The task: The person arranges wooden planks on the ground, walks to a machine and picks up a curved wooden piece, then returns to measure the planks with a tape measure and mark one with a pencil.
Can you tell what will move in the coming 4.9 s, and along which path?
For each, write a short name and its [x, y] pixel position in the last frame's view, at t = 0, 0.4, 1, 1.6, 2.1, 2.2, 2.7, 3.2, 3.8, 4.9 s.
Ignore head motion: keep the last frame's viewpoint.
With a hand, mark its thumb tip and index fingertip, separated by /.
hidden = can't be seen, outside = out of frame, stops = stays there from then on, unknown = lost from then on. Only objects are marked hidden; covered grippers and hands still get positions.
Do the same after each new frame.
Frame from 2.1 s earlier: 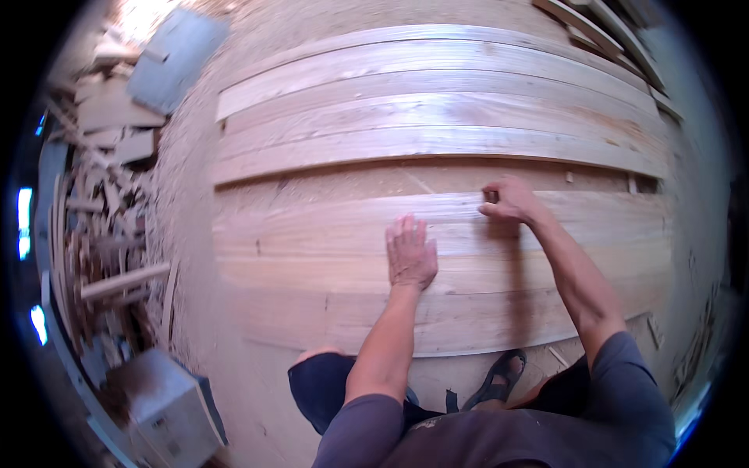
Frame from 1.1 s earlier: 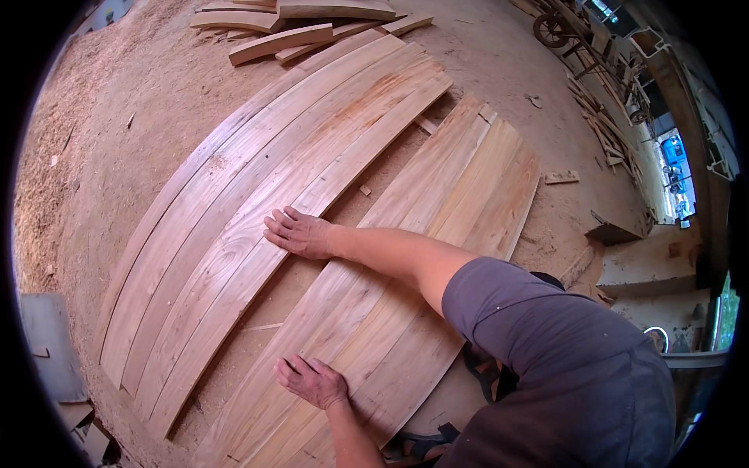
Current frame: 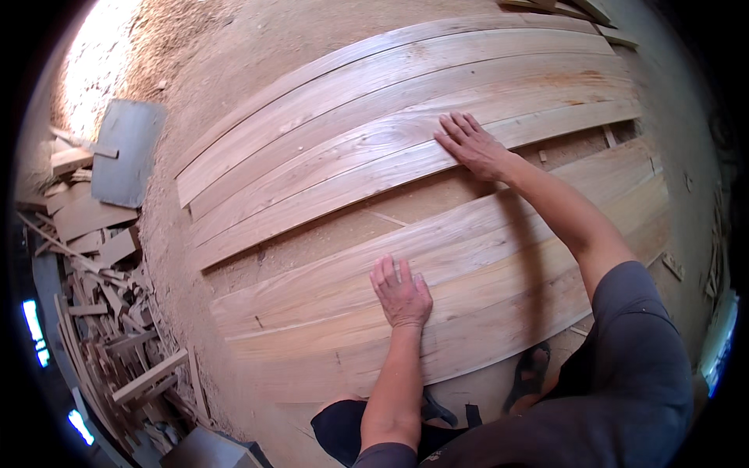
narrow pale wooden plank: [410, 163] [384, 174] [378, 200] [389, 213] [413, 207] [477, 187] stops
left hand: [419, 278]/[404, 260] [422, 277]/[406, 258] [424, 273]/[404, 254] [425, 273]/[404, 253] [420, 278]/[400, 259] [420, 280]/[401, 260] [414, 278]/[397, 259] [407, 287]/[389, 264] outside [83, 420]/[87, 397]
right hand: [465, 155]/[439, 132] [472, 157]/[449, 137] [490, 171]/[464, 155] [458, 185]/[469, 168] [451, 177]/[459, 170] [451, 162]/[449, 144] [514, 269]/[499, 255] [575, 452]/[589, 425] outside unknown

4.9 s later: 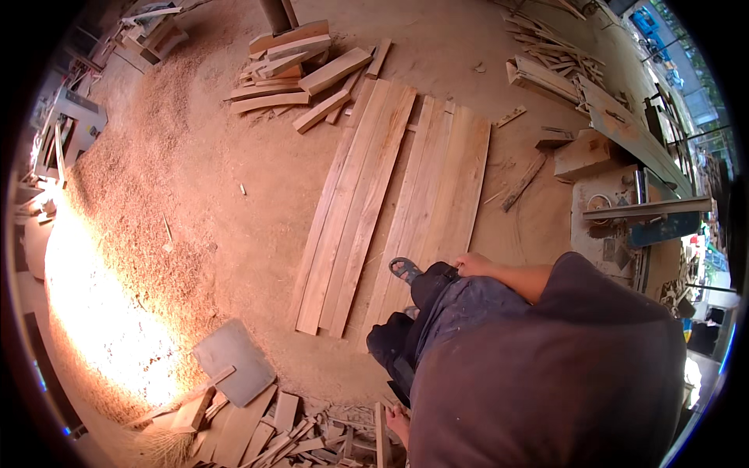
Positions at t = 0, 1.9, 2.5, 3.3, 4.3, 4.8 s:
left hand: [396, 408]/[385, 404] [102, 198]/[104, 202] [104, 195]/[107, 200] [79, 130]/[80, 134] [76, 115]/[75, 121] [98, 79]/[100, 82]
right hand: [458, 274]/[455, 267] [180, 134]/[186, 134] [105, 92]/[106, 89] [109, 88]/[110, 89] [72, 83]/[73, 87] [67, 93]/[67, 96]

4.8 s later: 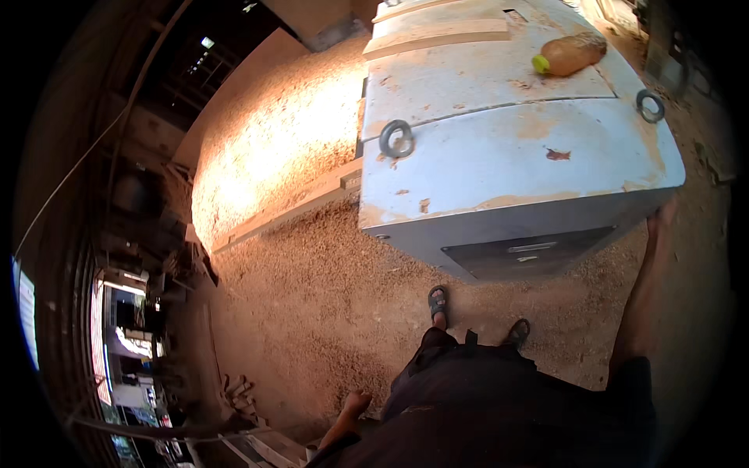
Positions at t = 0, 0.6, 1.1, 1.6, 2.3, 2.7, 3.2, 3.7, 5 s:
long notched wooden plank: [293, 207] [293, 207] [293, 207] [293, 207] [290, 231] [227, 250] [178, 280] [188, 320] [195, 335]
left hand: [367, 397]/[363, 392] [395, 366]/[389, 360] [374, 386]/[369, 385] [353, 370]/[353, 370] [288, 338]/[290, 340] [230, 311]/[231, 309] [176, 298]/[171, 292] [177, 328]/[178, 329] [191, 360]/[194, 360]
right hand: [668, 182]/[660, 174] [662, 159]/[657, 167] [445, 298]/[446, 297] [325, 193]/[344, 201] [300, 216]/[309, 213] [222, 253]/[225, 246] [195, 289]/[193, 280] [219, 323]/[214, 318] [195, 331]/[194, 325]

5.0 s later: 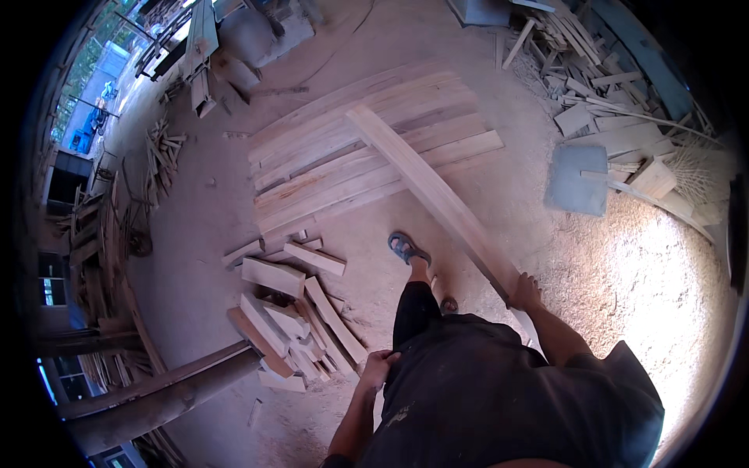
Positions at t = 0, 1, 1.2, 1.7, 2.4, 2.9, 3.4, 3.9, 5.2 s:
narrow pale wooden plank: [351, 137] [351, 137] [351, 137] [351, 137] [351, 137] [351, 137] [351, 137] [351, 137] [358, 151]
long notched wooden plank: [486, 252] [439, 182] [421, 163] [363, 163] [370, 157] [381, 154] [380, 154] [380, 165] [367, 170]
left hand: [401, 356]/[403, 359] [381, 271]/[385, 278] [374, 248]/[380, 253] [335, 185]/[330, 185] [338, 175]/[327, 175] [342, 178]/[328, 176] [355, 165]/[349, 148] [359, 164]/[360, 155] [356, 156]/[346, 154]
right hand: [508, 306]/[525, 280] [446, 158]/[445, 143] [418, 142]/[414, 130] [378, 142]/[371, 135] [385, 141]/[378, 131] [386, 147]/[382, 141] [388, 151]/[380, 140] [398, 159]/[384, 146] [400, 137]/[390, 128]

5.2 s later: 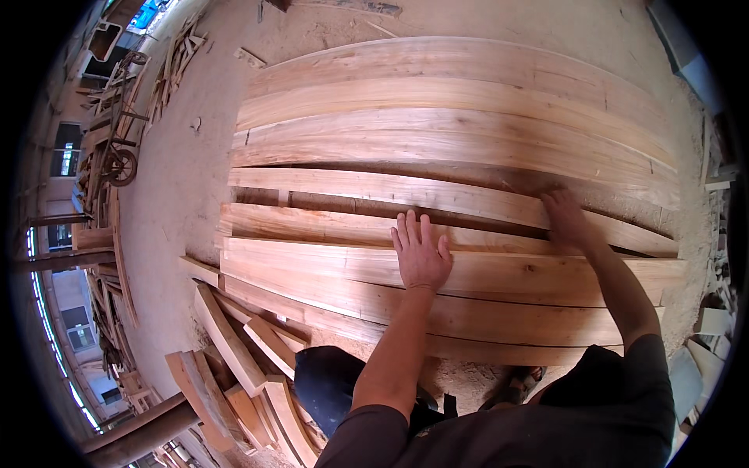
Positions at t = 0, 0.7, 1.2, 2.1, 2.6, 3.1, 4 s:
narrow pale wooden plank: [451, 197] [426, 199] [476, 208] [483, 195] [488, 196] [458, 197] [449, 168]
long notched wooden plank: [451, 273] [425, 271] [484, 266] [499, 273] [495, 275] [454, 272] [418, 254]
left hand: [442, 238]/[423, 218] [448, 237]/[427, 212] [439, 234]/[432, 225] [432, 236]/[415, 216] [428, 239]/[411, 217] [440, 238]/[424, 218] [461, 248]/[440, 221]
right hand: [551, 229]/[545, 197] [486, 219]/[492, 197] [508, 219]/[492, 187] [503, 193]/[496, 166] [522, 150]/[522, 150] [514, 178]/[515, 167] [549, 265]/[538, 241]

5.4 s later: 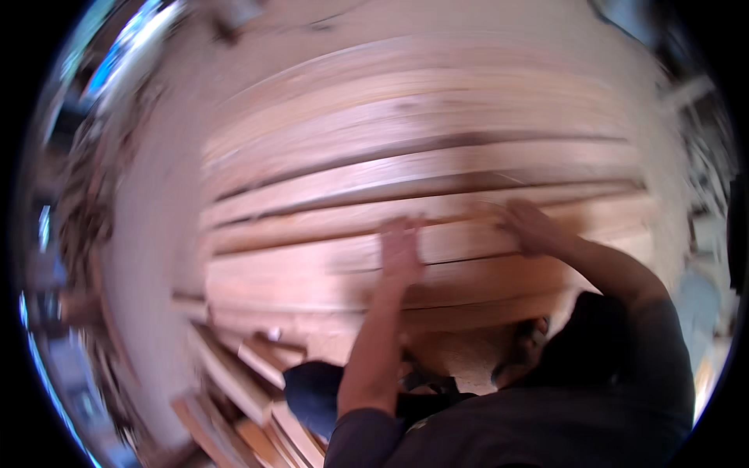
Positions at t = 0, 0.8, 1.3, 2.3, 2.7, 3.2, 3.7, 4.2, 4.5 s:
narrow pale wooden plank: [415, 167] [415, 167] [415, 167] [415, 167] [415, 167] [415, 167] [408, 183] [406, 192] [406, 199]
long notched wooden plank: [433, 243] [490, 238] [484, 252] [451, 261] [439, 268] [431, 269] [423, 265] [415, 266] [417, 269]
left hand: [419, 261]/[417, 220] [413, 271]/[409, 227] [411, 277]/[408, 238] [425, 280]/[417, 243] [429, 283]/[419, 243] [420, 269]/[420, 238] [419, 263]/[420, 228] stops
right hand: [518, 246]/[494, 214] [510, 251]/[488, 217] [513, 257]/[495, 229] [521, 259]/[503, 229] [522, 254]/[504, 224] [514, 226]/[500, 195] [464, 167]/[435, 143] [457, 181]/[433, 165] [455, 191]/[437, 173]

